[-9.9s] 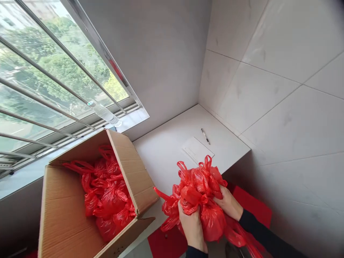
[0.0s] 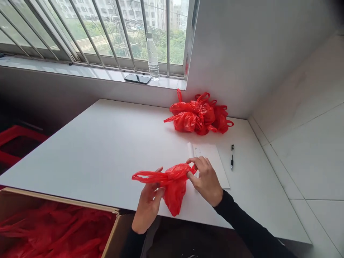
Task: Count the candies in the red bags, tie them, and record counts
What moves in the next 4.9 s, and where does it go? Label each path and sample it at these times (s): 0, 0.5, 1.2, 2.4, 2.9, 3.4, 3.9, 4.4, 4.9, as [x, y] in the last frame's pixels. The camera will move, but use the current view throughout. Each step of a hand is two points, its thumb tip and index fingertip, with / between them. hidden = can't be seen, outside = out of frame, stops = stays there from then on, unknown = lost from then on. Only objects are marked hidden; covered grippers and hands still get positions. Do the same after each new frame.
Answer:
small red plastic candy bag: [174, 185] [182, 186] [182, 185] [173, 189] [173, 201] [171, 200] [166, 197] [171, 200] [171, 201]
left hand: [164, 185]/[164, 172] [171, 180]/[170, 181] [150, 181]/[151, 177] [152, 191]/[146, 189] [158, 195]/[147, 191] [165, 194]/[161, 197] [150, 195]/[150, 183] [155, 201]/[153, 186] [155, 204]/[149, 185]
right hand: [190, 171]/[186, 166] [192, 187]/[187, 167] [209, 176]/[207, 179] [195, 199]/[190, 203] [198, 218]/[193, 222] [183, 198]/[178, 197] [182, 189]/[178, 187] [190, 200]/[181, 194] [189, 203]/[184, 196]

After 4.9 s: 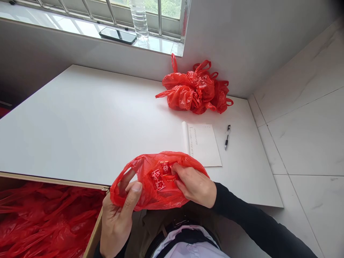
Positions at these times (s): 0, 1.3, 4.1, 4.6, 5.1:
small red plastic candy bag: [159, 181] [158, 186] hidden [148, 189] [147, 190]
left hand: [138, 186]/[133, 166] [135, 190]/[127, 173] unknown
right hand: [178, 181]/[173, 175] [170, 190]/[167, 185] unknown

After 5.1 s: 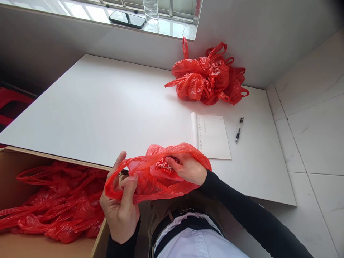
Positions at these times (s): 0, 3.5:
small red plastic candy bag: [156, 173] [179, 167]
left hand: [135, 175]/[124, 160] [155, 178]/[158, 174]

